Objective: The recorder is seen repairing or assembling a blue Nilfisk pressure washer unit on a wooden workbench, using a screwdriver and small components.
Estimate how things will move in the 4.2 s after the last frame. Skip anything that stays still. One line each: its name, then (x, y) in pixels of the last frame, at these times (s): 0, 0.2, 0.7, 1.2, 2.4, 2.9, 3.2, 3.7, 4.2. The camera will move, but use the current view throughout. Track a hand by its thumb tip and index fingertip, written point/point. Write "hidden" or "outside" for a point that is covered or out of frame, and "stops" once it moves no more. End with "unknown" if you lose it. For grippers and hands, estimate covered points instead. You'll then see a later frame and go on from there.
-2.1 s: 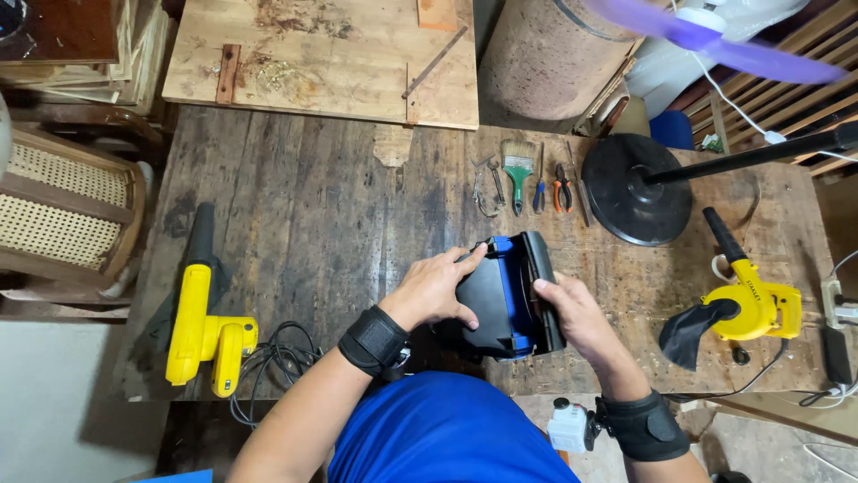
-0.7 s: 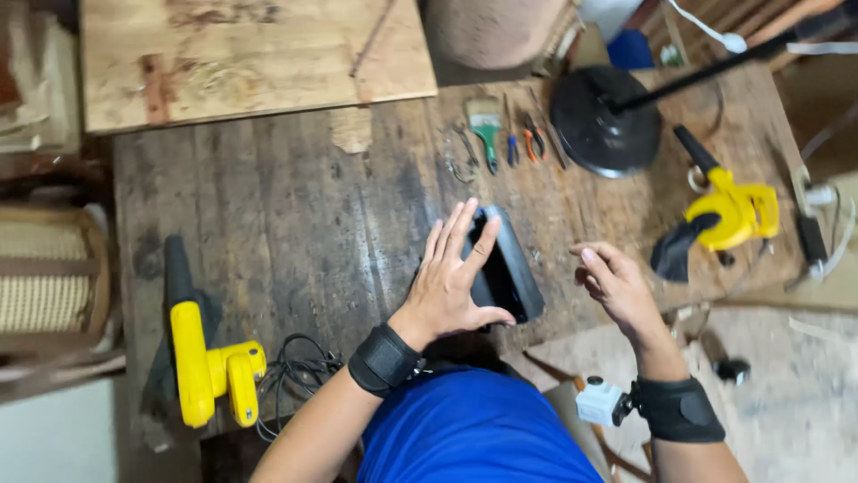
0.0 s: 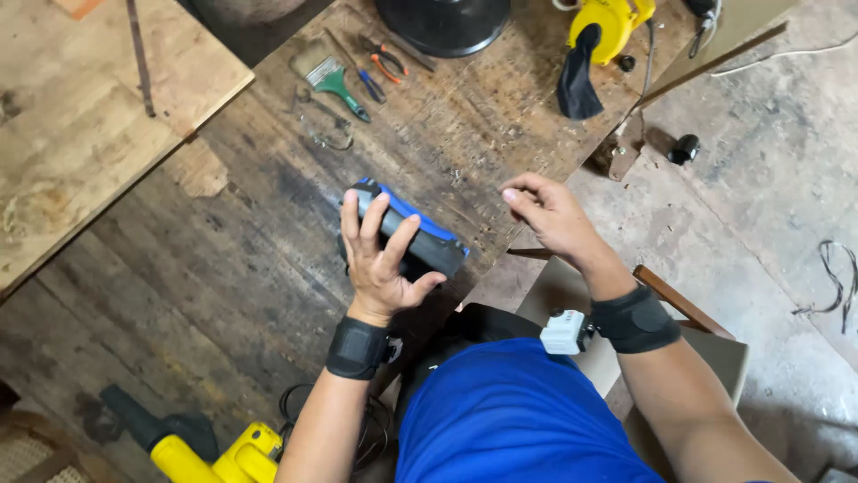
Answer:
blue and black Nilfisk pressure washer: (409, 241) (410, 240) (422, 237) (431, 206) (408, 178) (413, 176) (417, 180) (422, 175) (431, 177)
left hand: (448, 275)/(416, 217) (444, 279)/(413, 220) (455, 279)/(421, 220) (452, 251)/(421, 217) (419, 222)/(410, 213) (416, 219)/(407, 212) (417, 222)/(407, 216) (416, 215)/(408, 209) (422, 210)/(413, 203)
right hand: (506, 195)/(501, 193) (492, 200)/(488, 198) (467, 167)/(463, 171) (460, 132)/(463, 129) (439, 180)/(447, 174) (448, 188)/(449, 174) (451, 184)/(451, 172) (454, 178)/(449, 178) (459, 179)/(454, 175)

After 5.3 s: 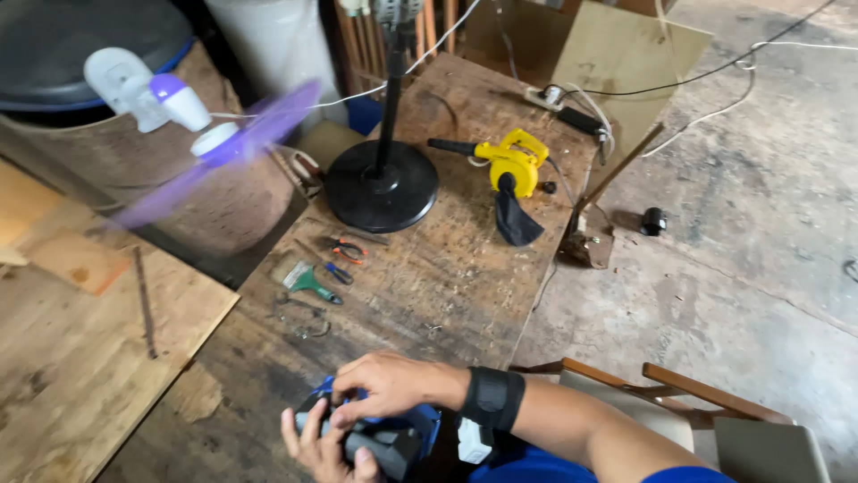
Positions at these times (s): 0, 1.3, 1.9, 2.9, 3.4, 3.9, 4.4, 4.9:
blue and black Nilfisk pressure washer: (378, 432) (372, 434) (381, 407) (379, 412) (389, 416) (385, 415) (383, 414) (365, 426)
small metal screw: hidden hidden (445, 314) (485, 281) (479, 306) (485, 308) (491, 289) hidden
left hand: (362, 444)/(341, 411) (365, 445)/(350, 418) (386, 413)/(357, 408) (361, 427)/(335, 424) (371, 434)/(346, 430) (370, 432)/(343, 430) (363, 433)/(333, 431) (340, 439)/(326, 439)
right hand: (340, 431)/(340, 412) (355, 412)/(360, 402) (432, 335)/(432, 328) (479, 293)/(478, 294) (472, 317)/(470, 316) (475, 319)/(476, 316) (484, 301)/(485, 296) (436, 385)/(421, 367)

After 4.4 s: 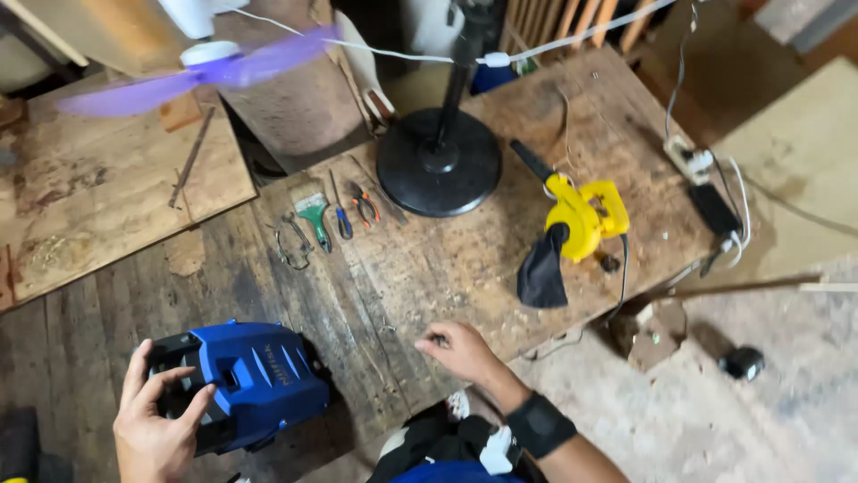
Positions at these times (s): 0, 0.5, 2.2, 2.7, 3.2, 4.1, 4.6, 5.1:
blue and black Nilfisk pressure washer: (244, 385) (245, 380) hidden hidden (309, 348) (240, 399) (228, 392) (216, 384)
right hand: (419, 347)/(428, 343) (282, 398)/(291, 371) (265, 343)/(258, 336) (271, 337)/(263, 329) (280, 369)/(280, 358) (226, 330)/(217, 324) unknown

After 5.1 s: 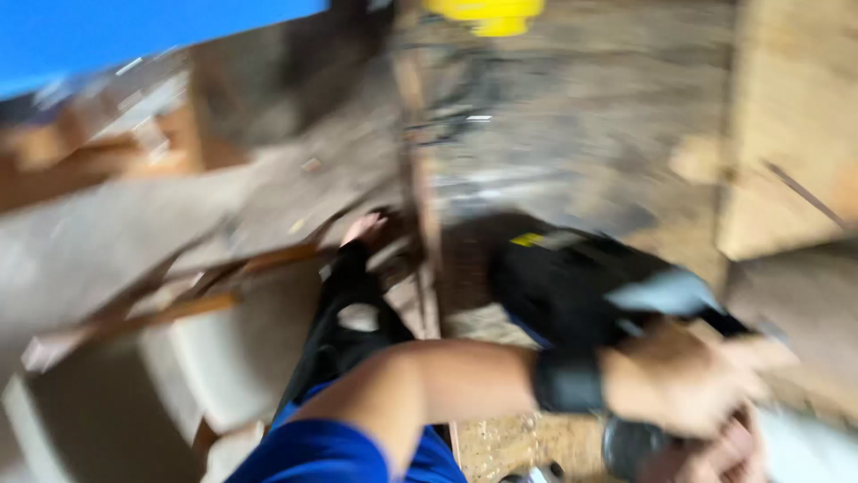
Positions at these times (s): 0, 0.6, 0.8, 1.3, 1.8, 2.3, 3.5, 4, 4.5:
blue and black Nilfisk pressure washer: (603, 298) (678, 358) (684, 372) (706, 371) (706, 375) (709, 380) (643, 334) (652, 344) (657, 354)
small metal screw: hidden hidden hidden hidden hidden hidden (613, 361) (610, 353) (603, 345)
left hand: (732, 405)/(770, 395) (684, 351)/(709, 352) (679, 353)/(708, 354) (692, 350)/(721, 353) (691, 351)/(718, 351) (697, 358)/(724, 359) (626, 350)/(634, 309) (619, 358)/(638, 327) (607, 363)/(635, 338)
right hand: (749, 434)/(737, 392) (700, 421)/(710, 403) (685, 415)/(691, 395) (598, 387)/(595, 378) (548, 378)/(559, 386) (557, 386)/(564, 388) (607, 371)/(627, 373) (610, 364)/(618, 360) (609, 358)/(604, 356)

